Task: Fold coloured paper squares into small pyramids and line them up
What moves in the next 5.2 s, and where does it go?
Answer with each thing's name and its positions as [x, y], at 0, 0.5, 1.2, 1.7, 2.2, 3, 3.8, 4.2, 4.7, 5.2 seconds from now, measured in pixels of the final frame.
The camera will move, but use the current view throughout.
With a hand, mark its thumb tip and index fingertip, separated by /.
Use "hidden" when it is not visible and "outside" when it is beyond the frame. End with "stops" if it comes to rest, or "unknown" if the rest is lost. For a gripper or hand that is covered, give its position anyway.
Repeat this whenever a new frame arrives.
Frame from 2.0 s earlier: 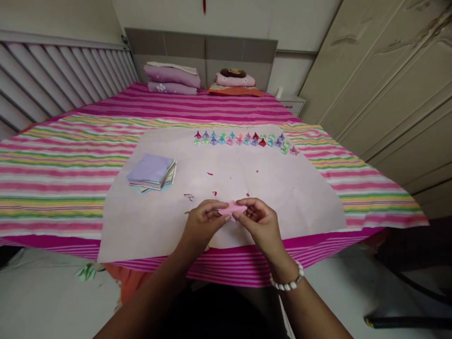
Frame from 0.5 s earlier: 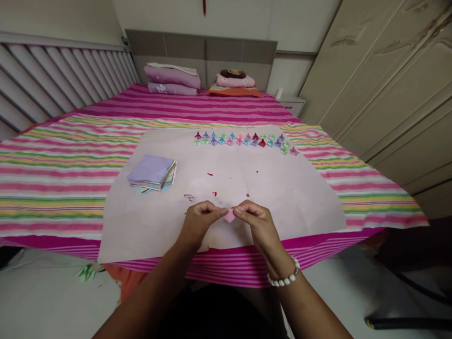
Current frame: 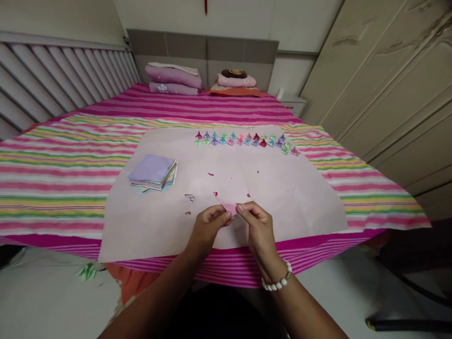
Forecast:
pink origami paper: [230, 209] [230, 216] [231, 215] [229, 212] [234, 211] [231, 211] [232, 210] [230, 208] [229, 222] [231, 213]
left hand: [232, 212]/[231, 209] [226, 213]/[225, 211] [228, 212]/[225, 211] [230, 212]/[230, 207] [234, 220]/[237, 211] [230, 210]/[228, 208] [232, 199]/[224, 213] [232, 199]/[227, 212] [233, 208]/[229, 221] [232, 215]/[227, 207]
right hand: [238, 207]/[237, 210] [233, 213]/[232, 215] [229, 215]/[228, 212] [232, 212]/[227, 210] [235, 211]/[233, 206] [227, 216]/[229, 218] [229, 213]/[231, 222] [226, 211]/[225, 220] [232, 213]/[233, 227] [237, 212]/[236, 222]

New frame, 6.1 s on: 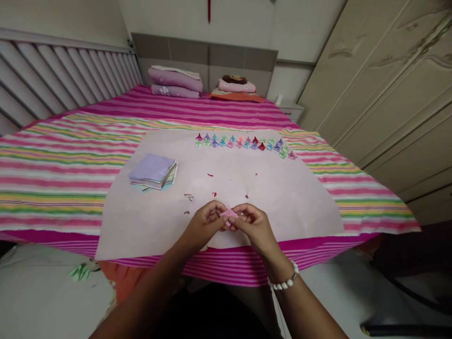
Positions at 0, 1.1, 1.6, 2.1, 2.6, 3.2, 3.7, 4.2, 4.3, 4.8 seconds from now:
left hand: [231, 217]/[227, 215] [230, 213]/[226, 214] [231, 214]/[224, 199] [230, 208]/[227, 215] [229, 206]/[226, 215] [231, 207]/[230, 215] [229, 206]/[227, 214] [232, 214]/[230, 213] [231, 213]/[229, 213] [232, 220]/[231, 212]
right hand: [229, 220]/[232, 213] [230, 218]/[231, 213] [228, 214]/[230, 212] [229, 209]/[232, 211] [235, 206]/[232, 211] [231, 211]/[233, 211] [225, 216]/[229, 217] [229, 214]/[230, 214] [228, 215]/[230, 214] [233, 215]/[232, 212]

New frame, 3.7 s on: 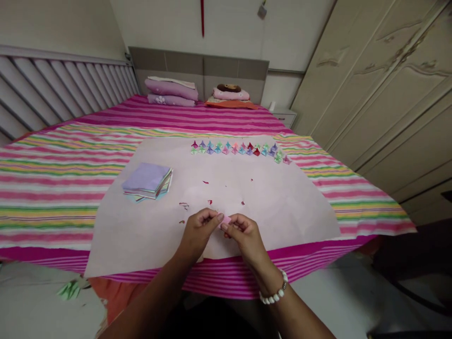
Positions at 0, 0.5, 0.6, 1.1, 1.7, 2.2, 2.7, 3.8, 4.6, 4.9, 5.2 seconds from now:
pink origami paper: [226, 220] [225, 219] [225, 220] [229, 222] [224, 223] [219, 228] [224, 219] [222, 218] [222, 214] [226, 211] [226, 208]
left hand: [224, 214]/[223, 222] [227, 223]/[225, 222] [226, 222]/[224, 221] [227, 230]/[226, 221] [223, 219]/[219, 227] [221, 221]/[221, 222] [226, 226]/[226, 216] [222, 222]/[223, 223] [218, 208]/[218, 214] [223, 215]/[223, 212] [224, 208]/[221, 207]
right hand: [220, 226]/[224, 226] [224, 223]/[225, 223] [224, 224]/[226, 223] [228, 224]/[227, 221] [221, 227]/[222, 228] [222, 228]/[221, 217] [226, 223]/[228, 214] [223, 219]/[227, 220] [226, 210]/[230, 215] [229, 205]/[230, 212] [231, 204]/[230, 205]

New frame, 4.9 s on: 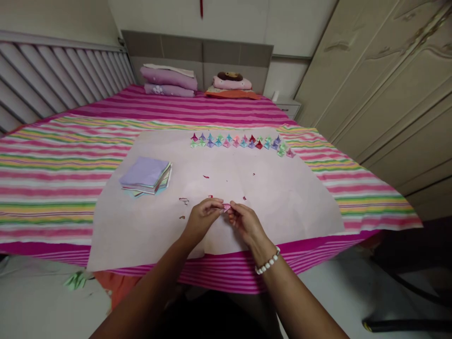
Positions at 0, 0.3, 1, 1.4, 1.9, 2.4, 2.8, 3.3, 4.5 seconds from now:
pink origami paper: [227, 206] [226, 203] [222, 196] [222, 194] [221, 194] [220, 196] [220, 196] [222, 197] [252, 168]
left hand: [224, 210]/[223, 207] [225, 203]/[222, 202] [222, 197]/[224, 197] [220, 196]/[222, 197] [218, 195]/[219, 196] [219, 194]/[217, 193] [212, 197]/[220, 196] [218, 199]/[223, 197] [222, 192]/[224, 189]
right hand: [230, 200]/[231, 208] [232, 199]/[231, 201] [226, 196]/[220, 196] [227, 196]/[221, 195] [225, 196]/[223, 199] [226, 196]/[224, 199] [228, 198]/[222, 197] [228, 200]/[223, 199] [255, 177]/[252, 177]

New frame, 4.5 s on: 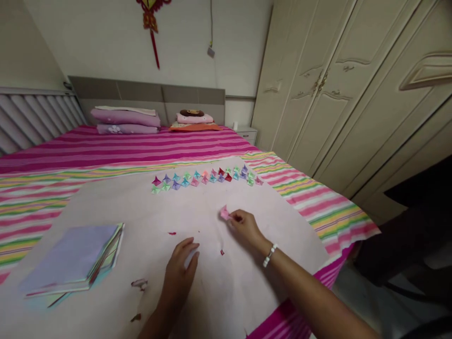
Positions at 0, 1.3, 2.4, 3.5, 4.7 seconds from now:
pink origami paper: [225, 214] [243, 185] stops
lavender paper square: [71, 256] [71, 256] [71, 256] [83, 251] [84, 253]
left hand: [194, 253]/[198, 246] [93, 261]/[96, 252] [85, 263]/[84, 255] [90, 267]/[86, 259] [84, 271]/[89, 272]
right hand: [232, 219]/[228, 220] [208, 233]/[207, 230] [190, 257]/[184, 263] stops

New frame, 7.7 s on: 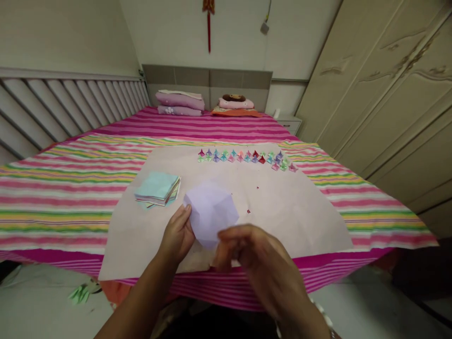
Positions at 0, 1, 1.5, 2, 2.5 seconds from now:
lavender paper square: [210, 213] [227, 224] [234, 211] [219, 219] [223, 219]
left hand: [191, 203]/[194, 193] [228, 237]/[220, 213] [213, 213]/[218, 209] [219, 216]/[221, 213] [227, 225]/[233, 225]
right hand: [253, 255]/[230, 254] [230, 222]/[228, 226] [241, 221]/[244, 220] [234, 241]/[244, 211] [233, 234]/[233, 238]

